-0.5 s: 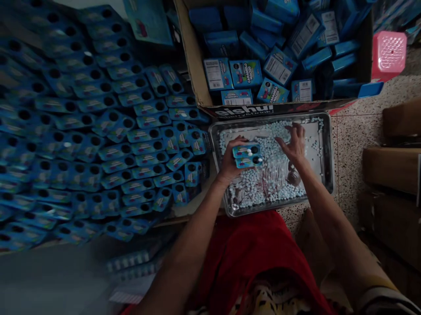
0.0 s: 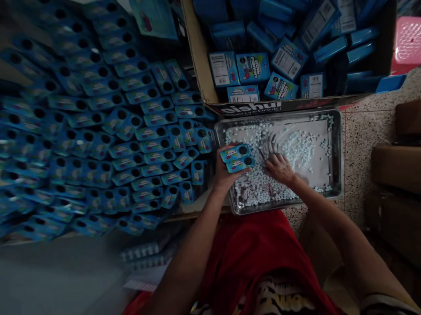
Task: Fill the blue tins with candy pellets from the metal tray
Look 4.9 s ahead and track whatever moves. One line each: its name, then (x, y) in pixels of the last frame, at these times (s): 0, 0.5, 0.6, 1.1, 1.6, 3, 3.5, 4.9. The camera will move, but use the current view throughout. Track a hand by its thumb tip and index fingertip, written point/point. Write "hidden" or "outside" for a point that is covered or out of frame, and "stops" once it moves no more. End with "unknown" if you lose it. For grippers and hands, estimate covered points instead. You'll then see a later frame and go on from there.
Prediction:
pair of blue tins: (237, 158) (255, 164) (255, 165) (254, 161) (233, 157) (253, 163) (257, 161) (247, 164)
left hand: (253, 170)/(232, 150) (265, 175)/(249, 155) (264, 175)/(250, 156) (266, 173)/(248, 153) (251, 173)/(229, 150) (265, 174)/(247, 155) (267, 173)/(250, 153) (257, 176)/(241, 154)
right hand: (263, 168)/(266, 165) (287, 146)/(283, 154) (282, 145)/(279, 154) (275, 160)/(263, 171) (290, 190)/(294, 165) (287, 151)/(283, 164) (289, 141)/(280, 159) (273, 172)/(279, 151)

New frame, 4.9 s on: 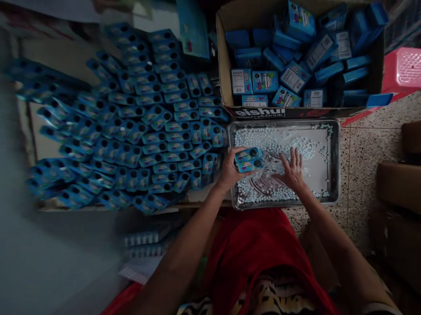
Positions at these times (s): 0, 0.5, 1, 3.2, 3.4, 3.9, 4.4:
pair of blue tins: (249, 160) (240, 165) (251, 165) hidden hidden hidden hidden
left hand: (257, 172)/(246, 151) (248, 179)/(234, 155) (252, 175)/(247, 157) unknown
right hand: (273, 173)/(281, 154) (265, 153)/(266, 153) (264, 162)/(264, 161) (293, 186)/(299, 170) (293, 202)/(294, 190) (240, 166)/(249, 156) (235, 163)/(246, 155)

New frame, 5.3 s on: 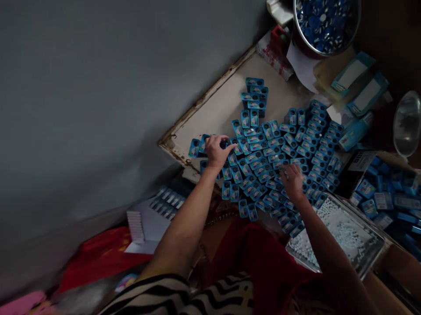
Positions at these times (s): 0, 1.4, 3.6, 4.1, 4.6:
cluster of blue tins: hidden hidden (288, 217) (284, 206) (279, 199)
left hand: (233, 144)/(227, 140) (220, 176)/(214, 173) unknown
right hand: (281, 169)/(278, 168) (303, 210)/(301, 205) (288, 209)/(306, 200) (285, 203)/(303, 197) (284, 203)/(294, 190)

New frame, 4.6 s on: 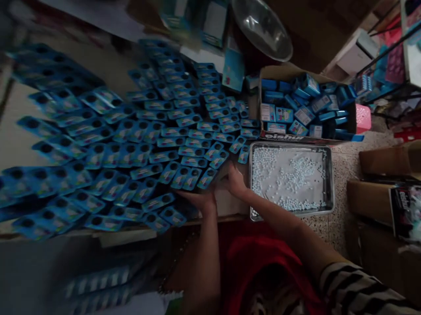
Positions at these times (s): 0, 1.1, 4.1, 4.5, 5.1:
metal tray of candy pellets: (291, 179) (311, 191) (291, 194) (294, 193) (301, 177)
left hand: (217, 179)/(177, 181) (260, 176)/(258, 177) (268, 145)/(262, 143) (275, 163)/(273, 160) (265, 183)/(259, 174)
right hand: (223, 179)/(228, 160) (350, 200)/(350, 199) (323, 199)/(320, 200) (332, 195)/(330, 194) (337, 182)/(335, 184)

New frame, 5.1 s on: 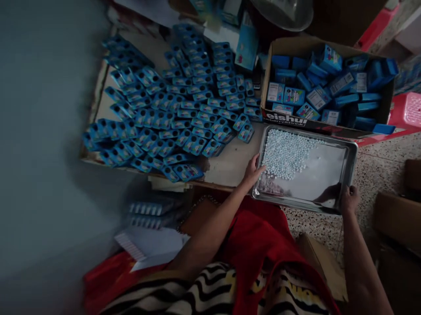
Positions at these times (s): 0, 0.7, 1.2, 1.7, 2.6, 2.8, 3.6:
pair of blue tins: (187, 171) (187, 171) (186, 173) (178, 171) (211, 73) (195, 71) hidden
left hand: (262, 167)/(259, 157) (194, 194)/(190, 193) (183, 172)/(171, 172) (188, 171)/(169, 171) (176, 90)/(142, 60) (138, 142)/(120, 141) (166, 161)/(152, 155)
right hand: (346, 183)/(345, 185) (260, 191)/(262, 182) (194, 176)/(193, 167) (176, 161)/(177, 157) (219, 89)/(232, 67) (200, 134)/(199, 123) (170, 155)/(161, 152)

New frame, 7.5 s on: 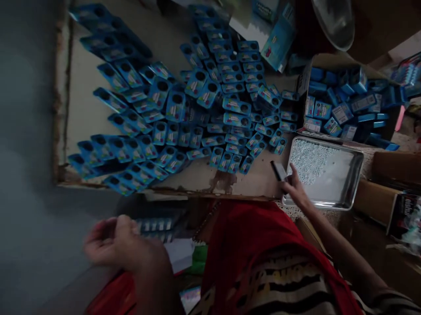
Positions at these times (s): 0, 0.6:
small digital scale: (279, 172) (263, 177)
left hand: (132, 217)/(111, 220) (240, 190)/(238, 187)
right hand: (280, 182)/(290, 163) (270, 184)/(273, 178)

